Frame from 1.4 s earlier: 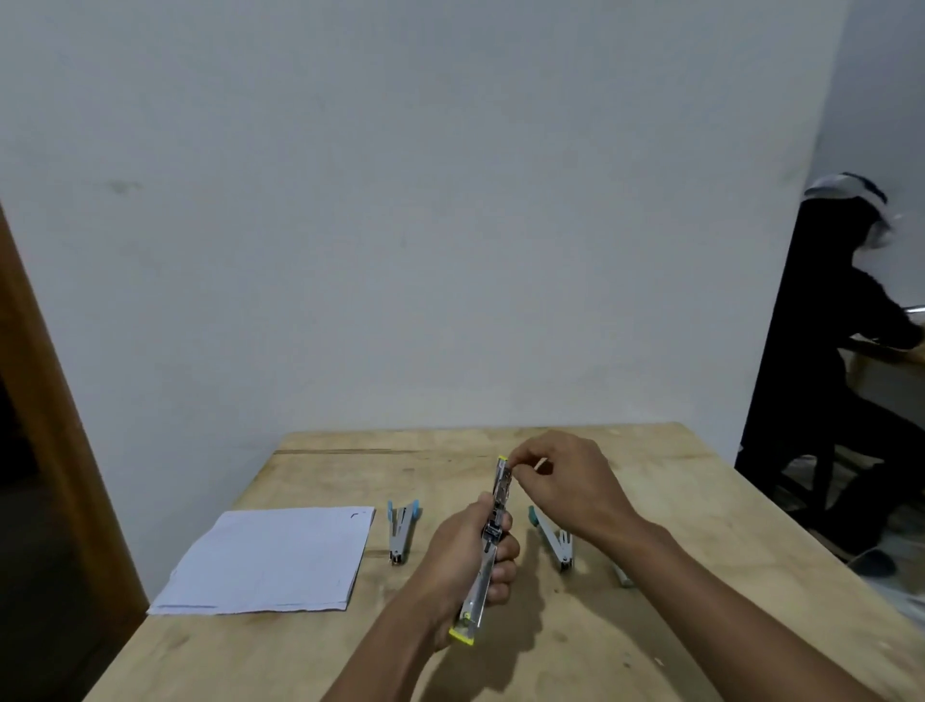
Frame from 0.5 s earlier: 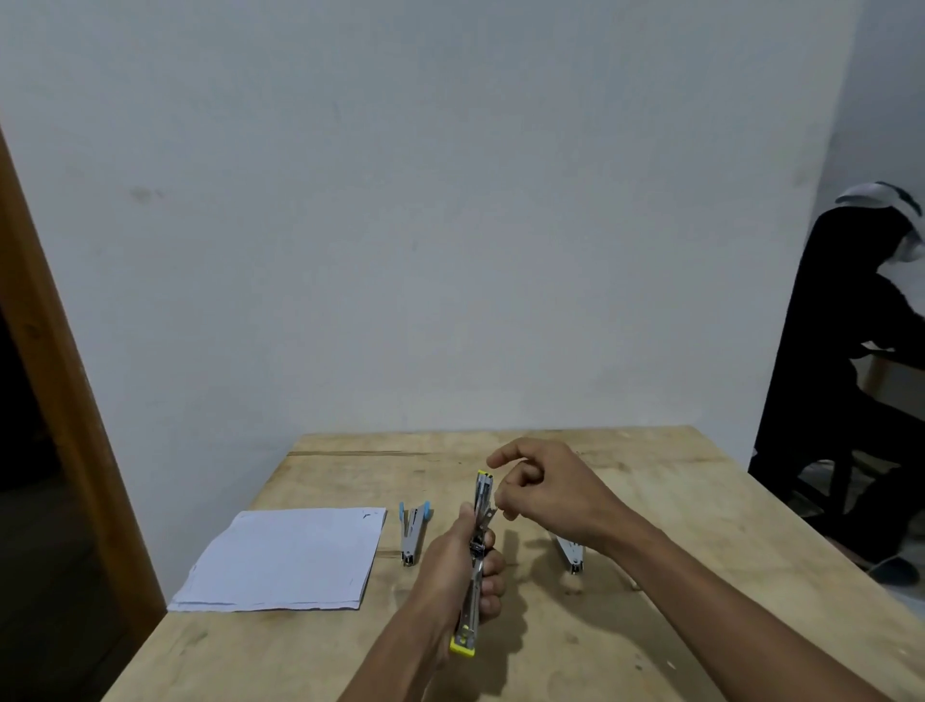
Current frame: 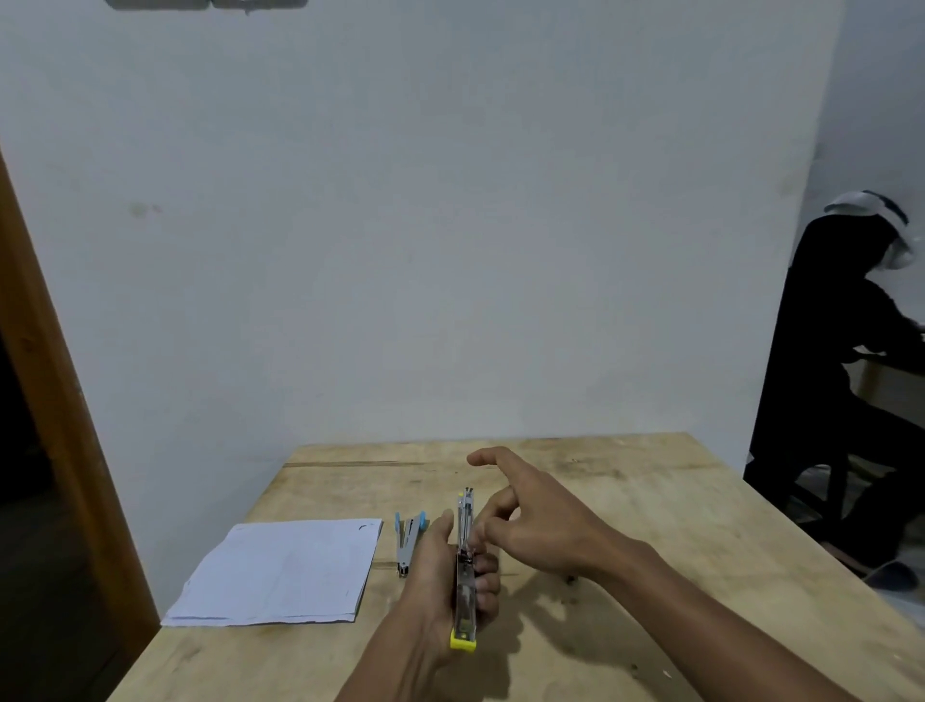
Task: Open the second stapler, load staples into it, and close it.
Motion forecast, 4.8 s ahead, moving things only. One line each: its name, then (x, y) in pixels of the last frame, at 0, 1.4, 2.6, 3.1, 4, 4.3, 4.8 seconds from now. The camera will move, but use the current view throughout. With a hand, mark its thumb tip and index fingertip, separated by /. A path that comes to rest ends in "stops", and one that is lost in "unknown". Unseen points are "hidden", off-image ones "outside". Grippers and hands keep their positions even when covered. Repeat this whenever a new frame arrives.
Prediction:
yellow-tipped metal stapler: (465, 567) (507, 512) (535, 618) (546, 640) (550, 605) stops
small blue-green staple box: (649, 579) (649, 579) (649, 579) (656, 581) (666, 584) (678, 589) (693, 593)
left hand: (469, 517)/(474, 548) (494, 535)/(483, 523) (502, 593)/(496, 588) (507, 598)/(503, 594) (640, 594)/(637, 579) (635, 597)/(633, 576) (649, 582)/(639, 575)
right hand: (491, 521)/(463, 457) (542, 504)/(502, 538) (556, 615)/(552, 596) (657, 653)/(642, 661) (666, 586)/(659, 582) (668, 588)/(666, 595) (676, 591)/(673, 595)

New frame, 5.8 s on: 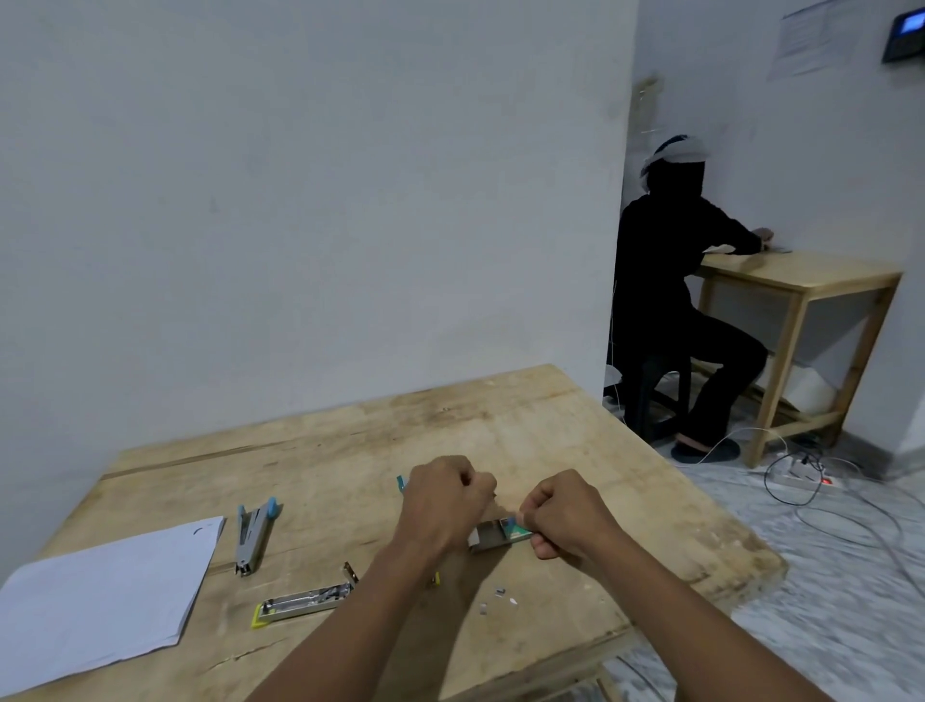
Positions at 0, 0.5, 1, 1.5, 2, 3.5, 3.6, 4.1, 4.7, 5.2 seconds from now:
yellow-tipped metal stapler: (315, 599) (315, 599) (315, 599) (315, 599) (315, 599) (286, 628) (290, 631) (293, 628) (306, 621) (293, 624)
left hand: (480, 475)/(475, 500) (475, 484)/(476, 491) (477, 527)/(456, 542) (459, 510)/(471, 505) (410, 475)/(416, 509) (358, 598)/(363, 565) (362, 591)/(361, 585) (364, 586)/(362, 585) (364, 585)/(364, 587) (366, 585)/(365, 576)
right hand: (528, 517)/(526, 524) (526, 520)/(526, 523) (519, 516)/(521, 523) (518, 538)/(514, 528) (516, 536)/(513, 516) (398, 564)/(401, 575) (394, 566)/(397, 576) (391, 567)/(384, 569) (408, 547)/(393, 554) (375, 551)/(377, 563)

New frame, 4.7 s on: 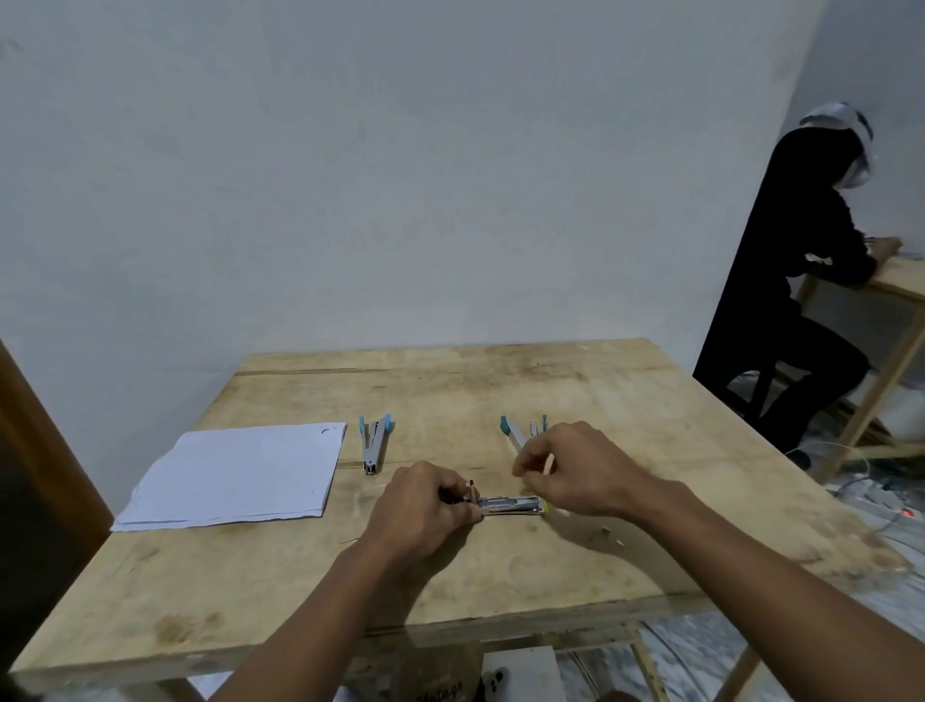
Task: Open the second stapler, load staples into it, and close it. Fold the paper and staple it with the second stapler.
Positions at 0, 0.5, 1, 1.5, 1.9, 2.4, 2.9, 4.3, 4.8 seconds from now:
yellow-tipped metal stapler: (494, 505) (486, 505) (491, 504) (502, 497) (536, 484) (517, 486) (352, 431) (243, 362) (374, 336)
white paper sheets: (237, 475) (237, 475) (237, 475) (237, 475) (237, 475) (237, 475) (237, 475) (260, 441) (305, 419)
left hand: (483, 501)/(481, 503) (485, 501)/(481, 494) (478, 508)/(483, 497) (458, 475)/(444, 424) (501, 491)/(508, 492) (483, 501)/(498, 478) (384, 450)/(415, 463) (198, 448)/(198, 423) (240, 377)/(253, 376)
right hand: (530, 475)/(513, 479) (496, 474)/(495, 485) (503, 483)/(515, 495) (520, 498)/(505, 455) (528, 500)/(519, 447) (529, 500)/(514, 457) (406, 404)/(412, 430) (297, 401)/(295, 406) (365, 383)/(371, 378)

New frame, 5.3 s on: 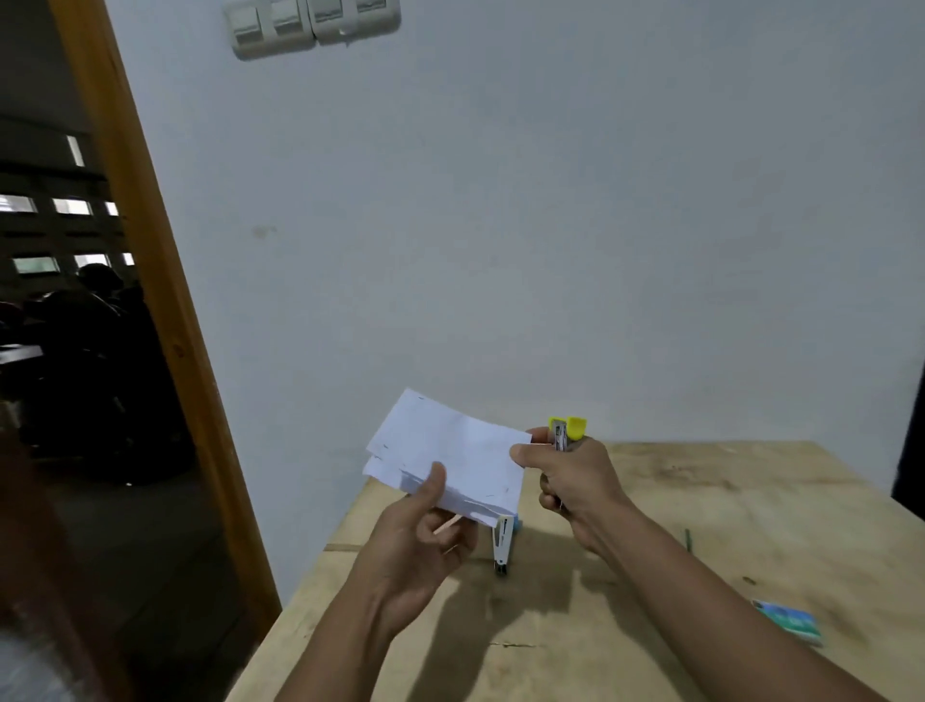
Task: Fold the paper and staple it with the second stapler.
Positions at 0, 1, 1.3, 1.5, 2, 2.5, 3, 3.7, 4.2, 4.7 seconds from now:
yellow-tipped metal stapler: (562, 446) (518, 486) (521, 504) (518, 495) (517, 512) (516, 509) (526, 515) (486, 510) (414, 524) (434, 494)
white paper sheets: (445, 456) (395, 431) (402, 425) (409, 426) (426, 428) (449, 428) (457, 426) (416, 484) (383, 536) (389, 541)
left hand: (451, 464)/(466, 471) (429, 468)/(427, 454) (435, 464)/(433, 452) (442, 465)/(442, 454) (456, 473)/(459, 466) (466, 476)/(463, 467) (460, 460)/(472, 471) (395, 506)/(400, 524) (343, 545)/(331, 538) (361, 528)/(345, 511)
right hand: (515, 453)/(525, 443) (499, 481)/(483, 486) (504, 470)/(493, 490) (487, 510)/(512, 492) (487, 455)/(507, 481) (488, 457)/(483, 495) (493, 466)/(492, 490) (458, 527)/(470, 530) (438, 540)/(440, 538) (445, 509)/(455, 528)

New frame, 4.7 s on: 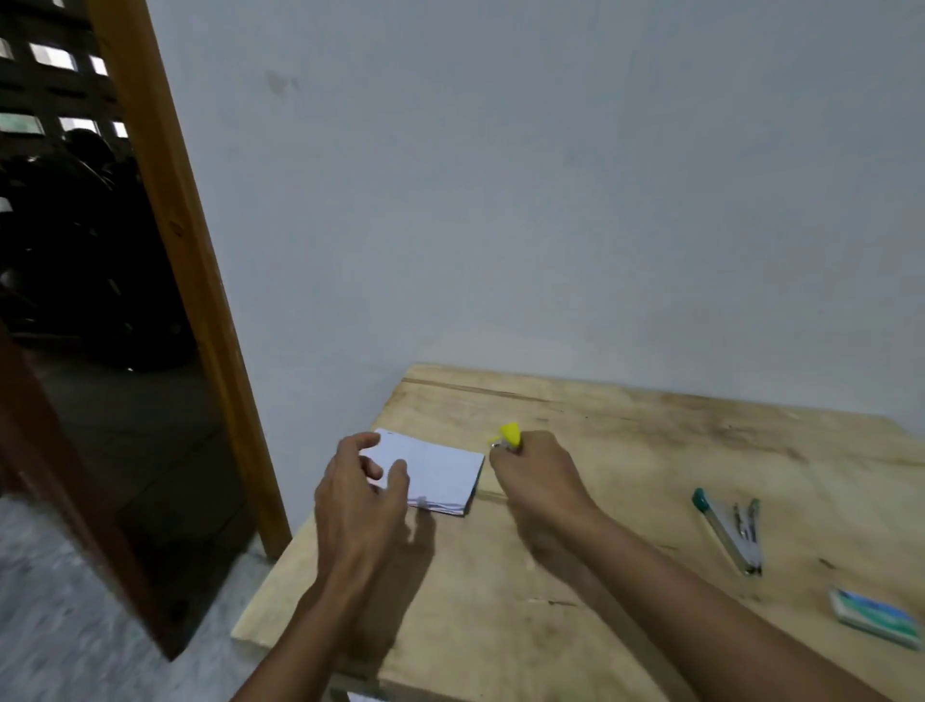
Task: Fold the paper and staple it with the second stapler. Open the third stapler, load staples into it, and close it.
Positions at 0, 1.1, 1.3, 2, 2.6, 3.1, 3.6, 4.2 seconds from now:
yellow-tipped metal stapler: (507, 440) (627, 496) stops
green-tipped metal stapler: (734, 533) (734, 533) (734, 533) (736, 494) (701, 536) (679, 551) (666, 559) (666, 546)
left hand: (399, 462)/(380, 439) (648, 505)/(633, 474) (718, 512)/(701, 492) (700, 470)/(702, 469) (721, 486)/(759, 527) (667, 485)/(706, 540) (663, 483)/(677, 526) (690, 520)/(684, 516)
right hand: (496, 451)/(509, 475) (659, 457)/(658, 476) (761, 481)/(753, 491) (814, 467)/(802, 455) (726, 434)/(726, 438) (700, 461)/(689, 480) (697, 476)/(659, 460) (753, 458)/(705, 437)

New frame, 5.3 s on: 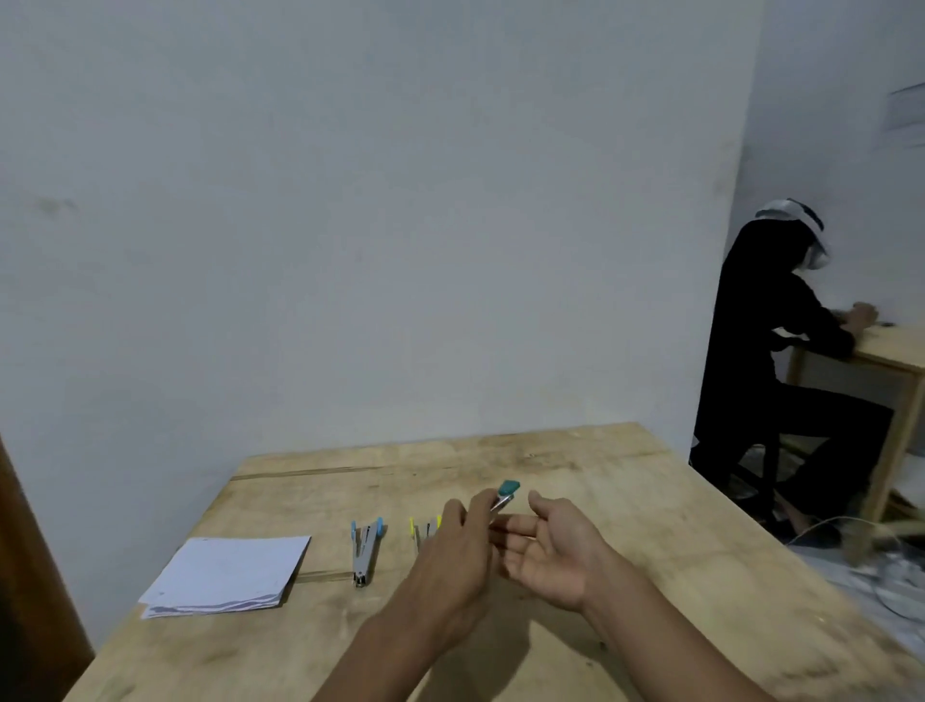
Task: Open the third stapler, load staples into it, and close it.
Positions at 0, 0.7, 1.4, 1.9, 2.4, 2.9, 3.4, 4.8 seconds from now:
green-tipped metal stapler: (499, 502) (525, 518) (535, 627) (526, 635) (532, 619) stops
small blue-green staple box: hidden hidden hidden hidden hidden (613, 584) (622, 589) (633, 591)
left hand: (481, 537)/(497, 477) (492, 525)/(496, 519) (496, 610)/(502, 599) (490, 602)/(498, 597) (505, 599)/(524, 548) (604, 586)/(600, 561) (628, 599)/(611, 583) (623, 578)/(626, 577)
right hand: (523, 495)/(478, 525) (551, 515)/(542, 520) (548, 619)/(566, 618) (608, 635)/(590, 647) (617, 601)/(588, 596) (646, 598)/(637, 583) (650, 569)/(657, 591) (645, 570)/(654, 576)

